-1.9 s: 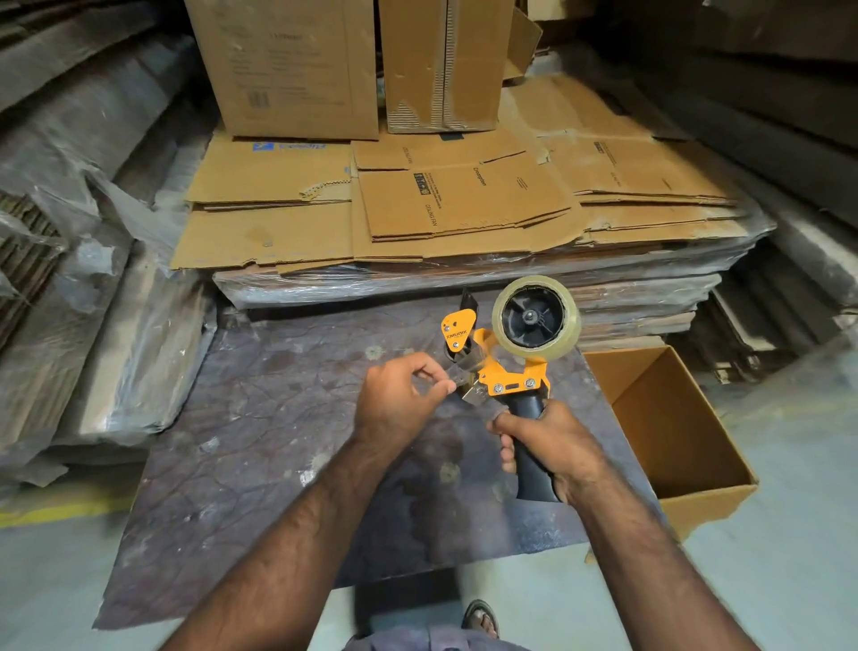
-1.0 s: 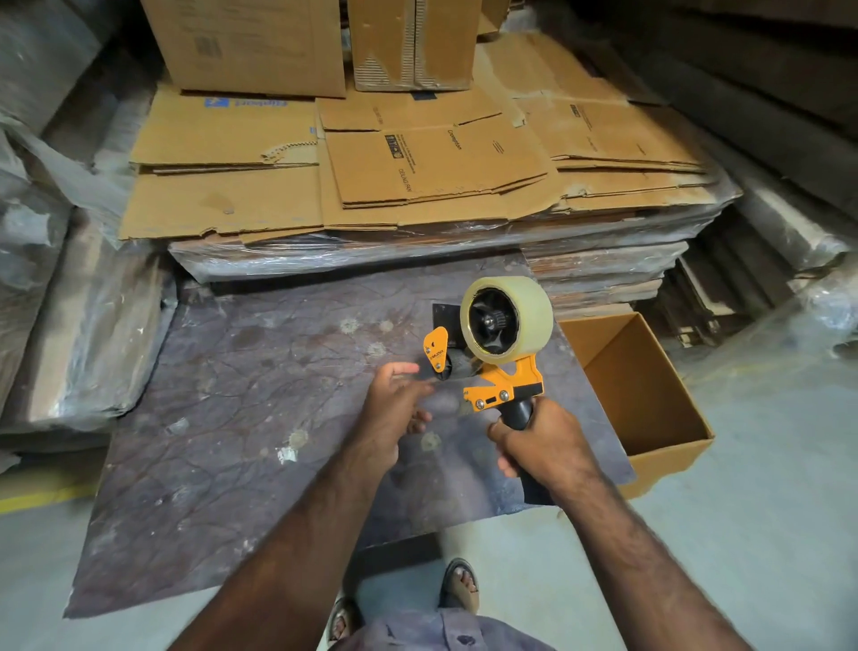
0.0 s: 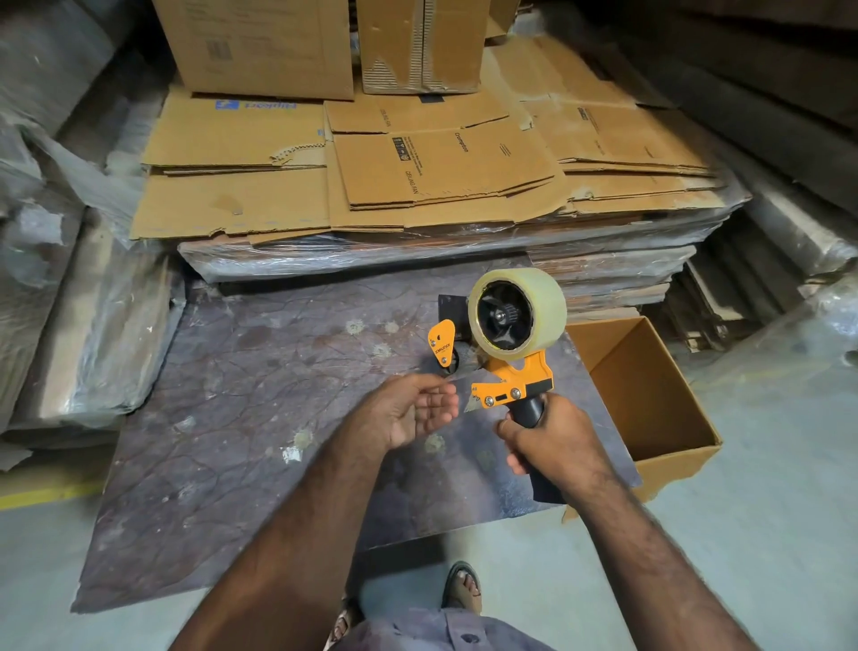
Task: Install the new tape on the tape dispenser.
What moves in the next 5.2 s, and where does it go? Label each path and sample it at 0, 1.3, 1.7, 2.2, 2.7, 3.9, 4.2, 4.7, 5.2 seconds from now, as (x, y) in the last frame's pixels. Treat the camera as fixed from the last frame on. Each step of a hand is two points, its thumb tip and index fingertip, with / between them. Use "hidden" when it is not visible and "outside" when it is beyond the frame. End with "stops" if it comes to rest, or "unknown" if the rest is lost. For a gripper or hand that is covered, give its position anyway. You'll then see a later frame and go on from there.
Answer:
orange tape dispenser with clear tape roll: (513, 376) (521, 352) (510, 348) (491, 342) (484, 339) (490, 368) (500, 377) (515, 357) (506, 349)
strip of clear tape: hidden hidden hidden hidden hidden (415, 362) (415, 385) (459, 374) (445, 345)
left hand: (446, 384)/(454, 394) (477, 364)/(469, 348) (439, 362)/(450, 330) (389, 359)/(408, 309) (403, 318)/(421, 315) (378, 364)/(376, 367) (327, 337)/(338, 336) (476, 386)/(457, 376) (460, 350)/(426, 352)
right hand: (503, 423)/(513, 421) (503, 395)/(513, 396) (491, 392)/(500, 394) (464, 395)/(467, 397) (454, 399)/(463, 399) (472, 425)/(482, 427) (483, 433)/(495, 435) (490, 414)/(501, 417) (491, 403)/(491, 405)

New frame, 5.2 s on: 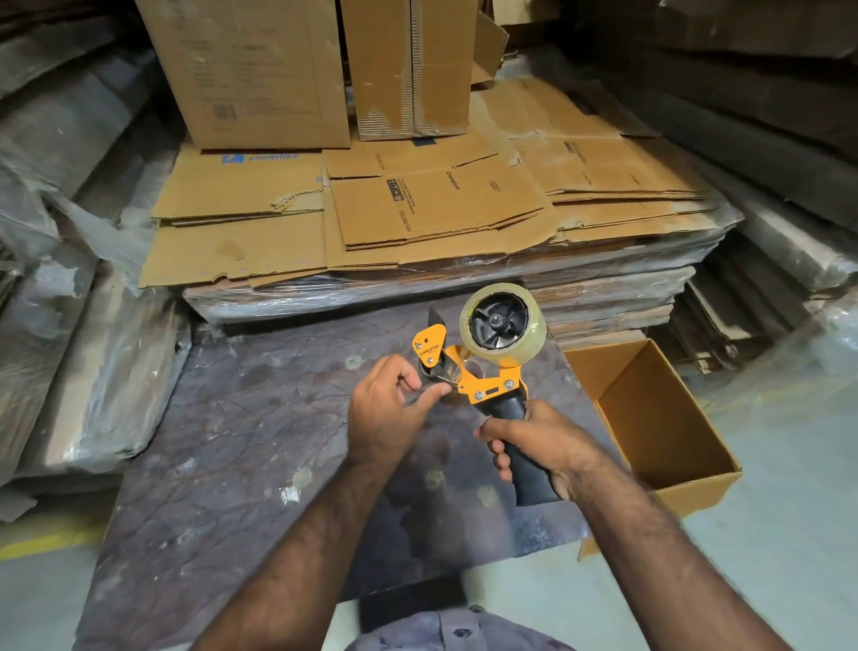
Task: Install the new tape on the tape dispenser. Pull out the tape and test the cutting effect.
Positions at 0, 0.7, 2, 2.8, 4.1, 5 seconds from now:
orange tape dispenser with clear tape roll: (491, 383) (529, 346) (466, 379) (441, 483) (463, 511) (476, 511)
strip of clear tape: (432, 381) (419, 322) hidden hidden (425, 431) (417, 439)
left hand: (447, 385)/(413, 388) (447, 341)/(442, 362) (383, 343)/(398, 369) (387, 434)/(389, 431) (426, 406)/(413, 408) (407, 421)/(407, 415)
right hand: (478, 438)/(479, 440) (499, 400)/(521, 396) (483, 414)/(505, 403) (441, 520)/(466, 535) (465, 543)/(476, 556) (463, 541)/(464, 575)

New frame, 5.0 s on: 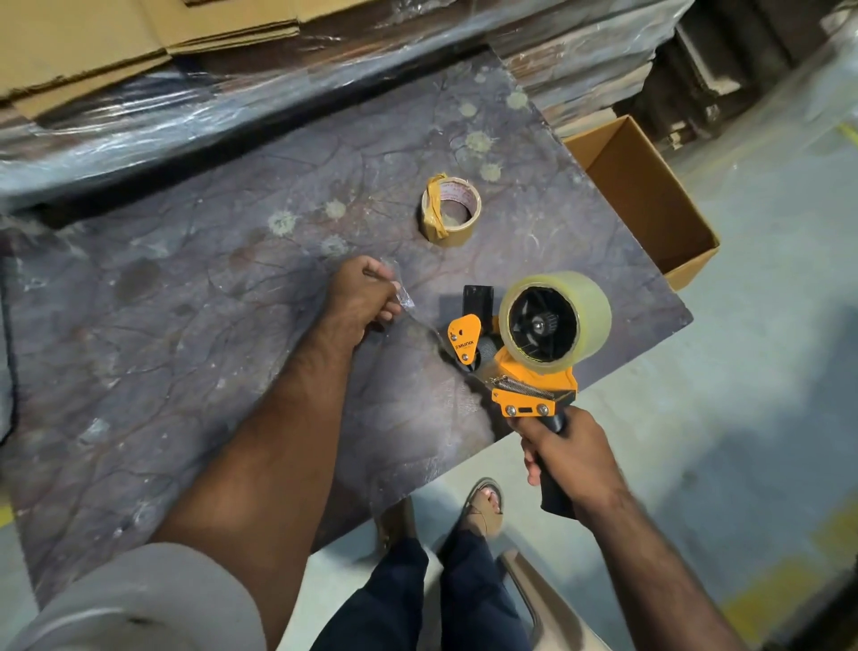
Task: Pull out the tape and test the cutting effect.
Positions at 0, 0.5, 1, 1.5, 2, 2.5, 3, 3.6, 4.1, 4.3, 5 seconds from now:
orange tape dispenser with clear tape roll: (526, 378) (520, 369) (518, 377) (567, 469) (585, 484) (598, 498) (575, 488) (612, 505) (614, 377) (613, 355) (579, 270)
strip of clear tape: (410, 307) (435, 268) (440, 282) (445, 296) (473, 343) (477, 345) (479, 345) (476, 342) (457, 366) (443, 342) (438, 329)
left hand: (389, 288)/(388, 280) (444, 309)/(440, 298) (434, 339)/(440, 325) (464, 335)/(452, 312) (520, 379)/(453, 306) (539, 422)/(456, 315) (540, 415)/(456, 312) (535, 422)/(458, 312) (495, 419)/(455, 325) (486, 411)/(451, 357) (449, 350)/(419, 360)
right hand: (518, 416)/(531, 453) (516, 396)/(529, 440) (521, 412)/(539, 427) (566, 501)/(591, 528) (583, 514)/(605, 540) (570, 540)/(575, 549) (572, 517)/(587, 539) (598, 537)/(610, 565) (580, 426)/(585, 439) (585, 406)/(579, 418) (597, 316)/(609, 308)

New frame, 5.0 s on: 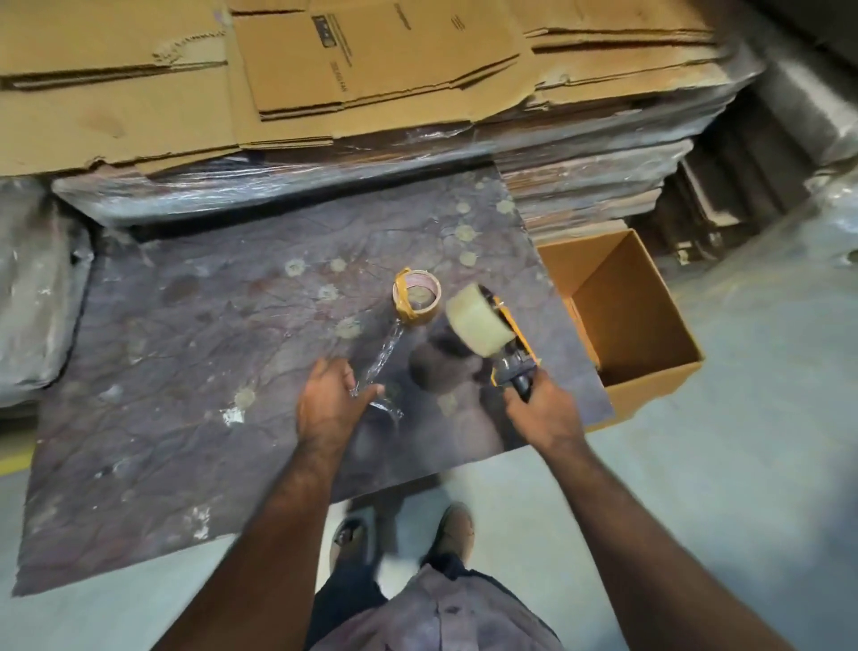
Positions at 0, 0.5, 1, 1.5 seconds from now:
orange tape dispenser with clear tape roll: (504, 349) (482, 354) stops
strip of clear tape: (373, 370) (354, 369) (394, 390) (332, 407)
left hand: (380, 390)/(349, 390) (369, 405)/(349, 408) (389, 390)/(383, 411) (317, 385)/(344, 423)
right hand: (505, 388)/(523, 385) (486, 399)/(511, 385) (399, 425)/(385, 370) (333, 401)/(332, 406)

